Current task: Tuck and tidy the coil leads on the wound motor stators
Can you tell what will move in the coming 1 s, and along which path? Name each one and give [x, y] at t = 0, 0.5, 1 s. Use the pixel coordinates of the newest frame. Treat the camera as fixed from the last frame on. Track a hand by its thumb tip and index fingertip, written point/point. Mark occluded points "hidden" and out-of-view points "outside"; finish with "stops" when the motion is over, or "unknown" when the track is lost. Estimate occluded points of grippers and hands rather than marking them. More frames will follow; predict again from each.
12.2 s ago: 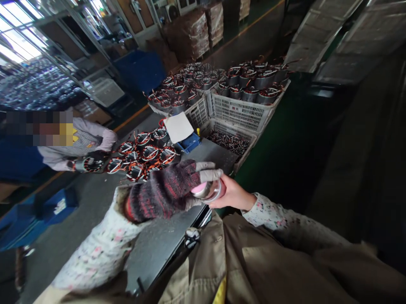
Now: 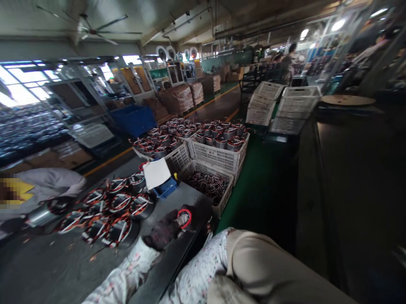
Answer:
red ring-shaped loop: [184, 219] [151, 227] [136, 236]
left hand: [187, 220]/[183, 216] [151, 227]/[154, 232] [136, 232]/[142, 245]

